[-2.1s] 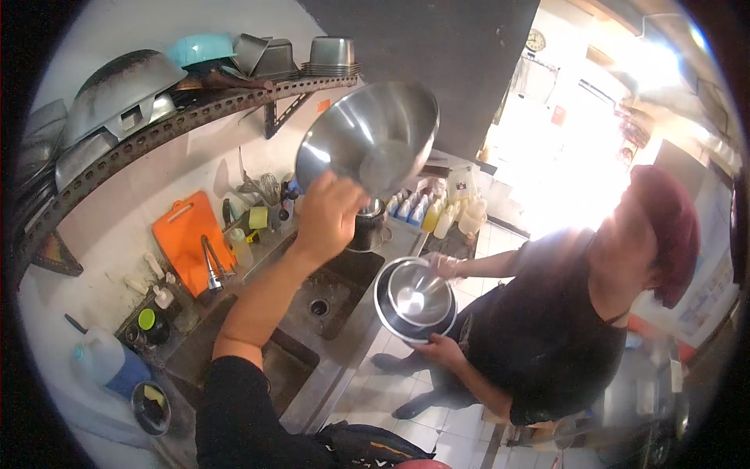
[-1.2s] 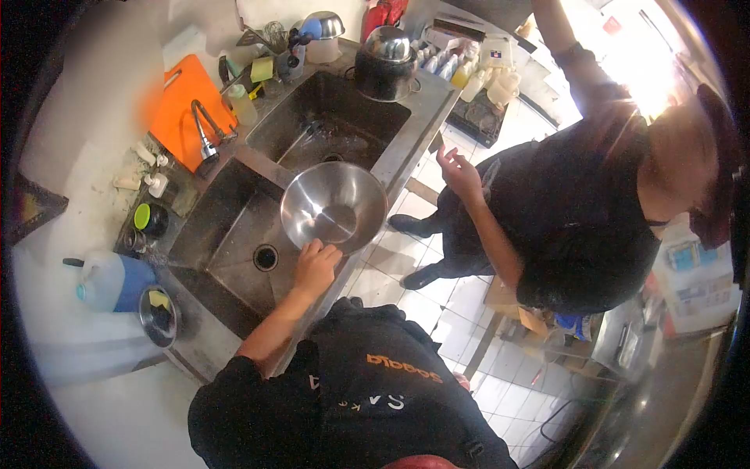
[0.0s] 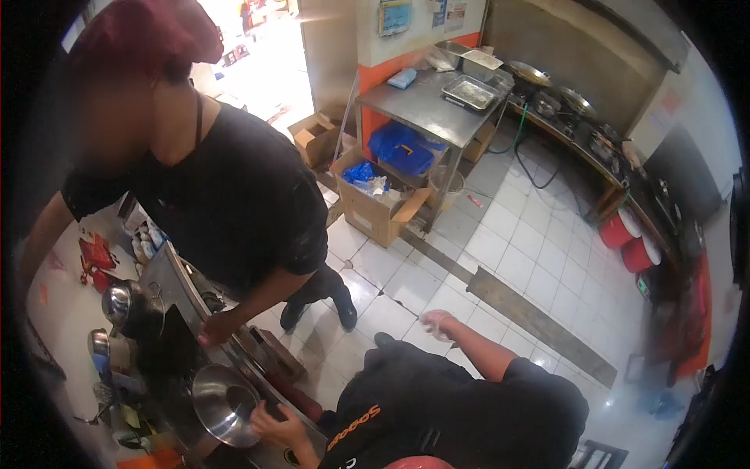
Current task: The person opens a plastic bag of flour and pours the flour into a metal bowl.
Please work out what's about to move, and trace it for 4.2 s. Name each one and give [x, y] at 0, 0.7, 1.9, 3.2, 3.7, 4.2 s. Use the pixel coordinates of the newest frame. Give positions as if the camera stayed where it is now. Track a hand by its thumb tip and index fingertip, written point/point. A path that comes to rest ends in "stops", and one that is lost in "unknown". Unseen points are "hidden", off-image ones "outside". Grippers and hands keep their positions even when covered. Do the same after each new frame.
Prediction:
crumpled clear plastic glove: [435, 327] [376, 331] [569, 239] [567, 201] hidden hidden
left hand: [282, 405]/[266, 401] [369, 334]/[360, 330] [573, 239]/[577, 225] [475, 119]/[471, 121] unknown
right hand: [422, 325]/[420, 319] [364, 333]/[361, 328] [567, 239]/[562, 236] [566, 198]/[564, 203] unknown

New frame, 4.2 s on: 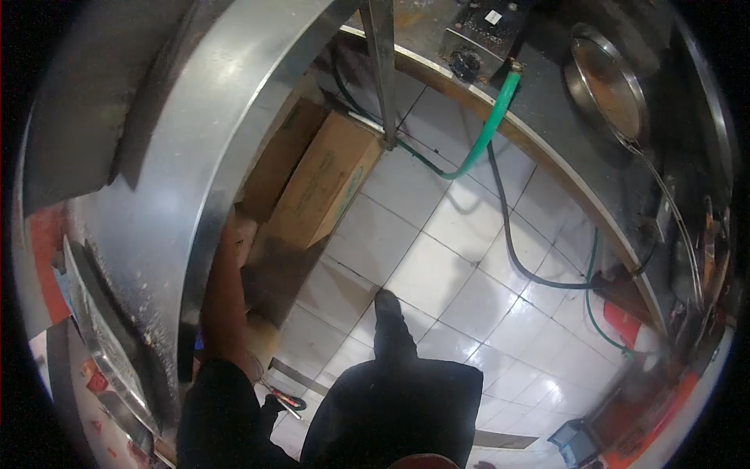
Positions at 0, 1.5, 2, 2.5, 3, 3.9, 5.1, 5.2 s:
crumpled clear plastic glove: hidden hidden hidden hidden hidden [360, 424] [337, 344] [337, 344]

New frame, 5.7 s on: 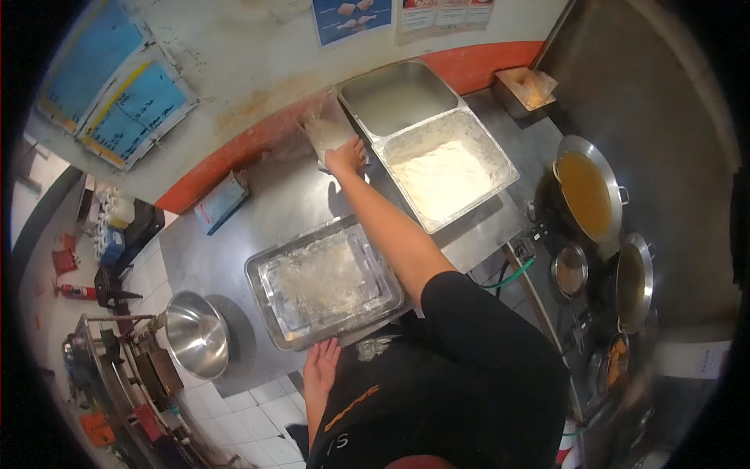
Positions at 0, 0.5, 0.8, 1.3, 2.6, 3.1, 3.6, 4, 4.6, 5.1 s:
clear bag of beige powder: [328, 135] [325, 136] [323, 143] [330, 150] [467, 151] [477, 131] [471, 131] [465, 131] [468, 136] [471, 125]
left hand: [315, 347]/[319, 343] [301, 332]/[305, 330] [313, 336]/[320, 340] [280, 150]/[265, 124] [429, 147]/[429, 149] [427, 147]/[426, 148] [422, 146]/[422, 149] [421, 153]/[421, 154] [420, 152]/[418, 155] [422, 147]/[421, 151]
right hand: [333, 150]/[357, 137] [330, 120]/[337, 118] [333, 131]/[338, 130] [351, 136]/[352, 134] [535, 154]/[530, 147] [539, 118]/[536, 115] [533, 106]/[531, 103] [525, 102]/[523, 100] [527, 106]/[527, 106] [530, 104]/[530, 104]

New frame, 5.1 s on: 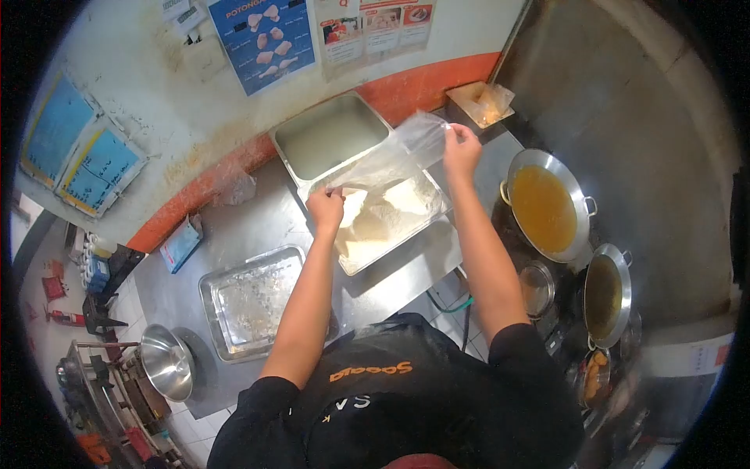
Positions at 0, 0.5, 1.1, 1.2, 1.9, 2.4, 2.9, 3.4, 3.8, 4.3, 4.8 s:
clear bag of beige powder: [395, 158] [395, 163] [397, 166] [402, 164] [417, 173] [419, 179] [418, 184] [422, 184] [421, 198] [327, 284] [271, 334]
left hand: [339, 189]/[339, 193] [342, 189]/[341, 192] [342, 186]/[340, 189] [343, 186]/[340, 190] [351, 187]/[349, 188] [357, 186]/[355, 186] [357, 190]/[356, 188] [360, 181]/[360, 180] [352, 186]/[360, 174] [276, 252]/[278, 242] [258, 369]/[253, 354]
right hand: [448, 130]/[449, 129] [449, 129]/[450, 129] [452, 138]/[453, 138] [456, 135]/[457, 135] [469, 155]/[467, 155] [471, 164]/[469, 164] [472, 169]/[471, 168] [472, 186]/[473, 183] [475, 203]/[473, 195] [396, 281]/[387, 243] [323, 327]/[307, 307]

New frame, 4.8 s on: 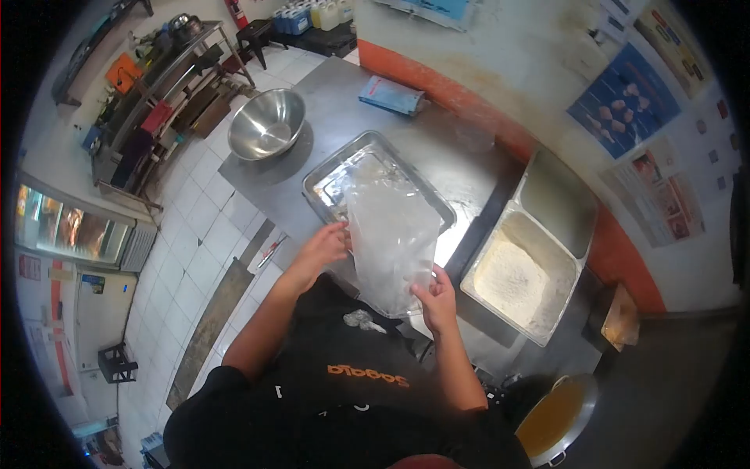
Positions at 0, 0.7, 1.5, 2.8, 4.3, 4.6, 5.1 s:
clear bag of beige powder: [390, 244] [218, 211] [270, 127] [264, 134] stops
crumpled clear plastic glove: [363, 321] [363, 321] [363, 321] [363, 321] [363, 321] [363, 321] [294, 307]
left hand: [338, 240]/[347, 226] [170, 225]/[170, 221] [230, 140]/[226, 135] [228, 220]/[232, 222] [213, 240]/[224, 238] [199, 240]/[211, 235] [191, 267]/[196, 265]
right hand: [412, 289]/[422, 264] [259, 246]/[266, 238] [261, 257]/[269, 255] [230, 278]/[239, 276] [218, 311]/[226, 310] [208, 293]/[216, 292] [172, 280]/[185, 273]

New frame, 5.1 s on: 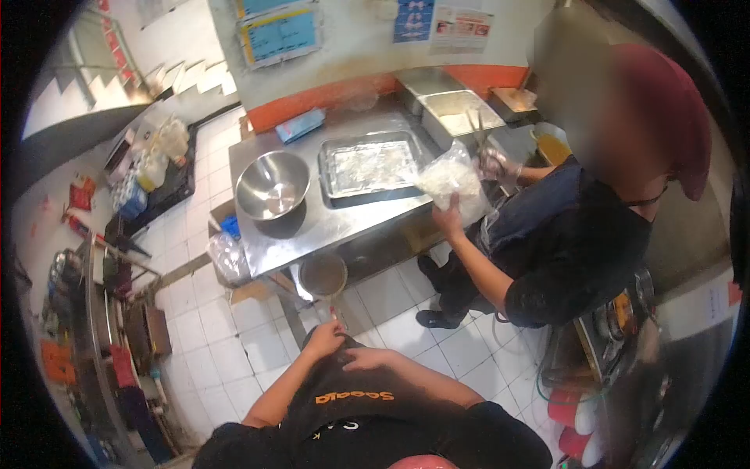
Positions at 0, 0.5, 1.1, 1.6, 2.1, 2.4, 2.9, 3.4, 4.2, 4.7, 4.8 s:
crumpled clear plastic glove: [351, 313] [344, 354] [286, 326] [239, 298] [243, 299] [242, 299] [242, 299] [240, 296] [241, 287] stops
left hand: [342, 337]/[341, 332] [315, 315]/[317, 307] [258, 292]/[262, 288] [249, 284]/[253, 281] [252, 285]/[255, 283] [250, 285]/[253, 282] [251, 284]/[254, 282] [250, 283]/[253, 282] [254, 275]/[255, 270] [250, 272]/[253, 267] [248, 272]/[252, 268]
right hand: [345, 368]/[341, 354] [339, 362]/[344, 351] [265, 322]/[280, 316] [258, 315]/[262, 309] [264, 314]/[267, 308] [261, 314]/[266, 308] [260, 314]/[265, 309] [260, 311]/[262, 306] [262, 304]/[262, 298] stops

